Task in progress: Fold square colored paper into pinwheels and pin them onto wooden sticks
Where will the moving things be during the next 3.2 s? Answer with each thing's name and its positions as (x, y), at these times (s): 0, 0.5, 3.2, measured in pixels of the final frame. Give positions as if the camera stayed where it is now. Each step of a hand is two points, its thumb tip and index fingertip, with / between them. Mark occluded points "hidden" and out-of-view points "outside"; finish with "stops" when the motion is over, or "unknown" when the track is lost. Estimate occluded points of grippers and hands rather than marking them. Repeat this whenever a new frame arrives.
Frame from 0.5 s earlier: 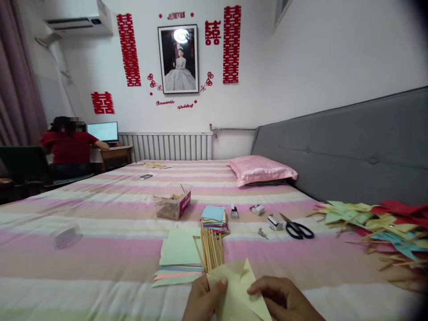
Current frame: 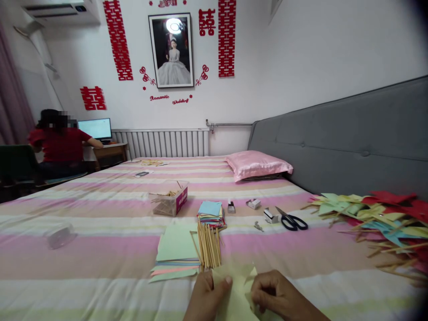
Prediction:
right hand: (250, 292)/(254, 312) (242, 286)/(248, 299) (252, 260)/(250, 248)

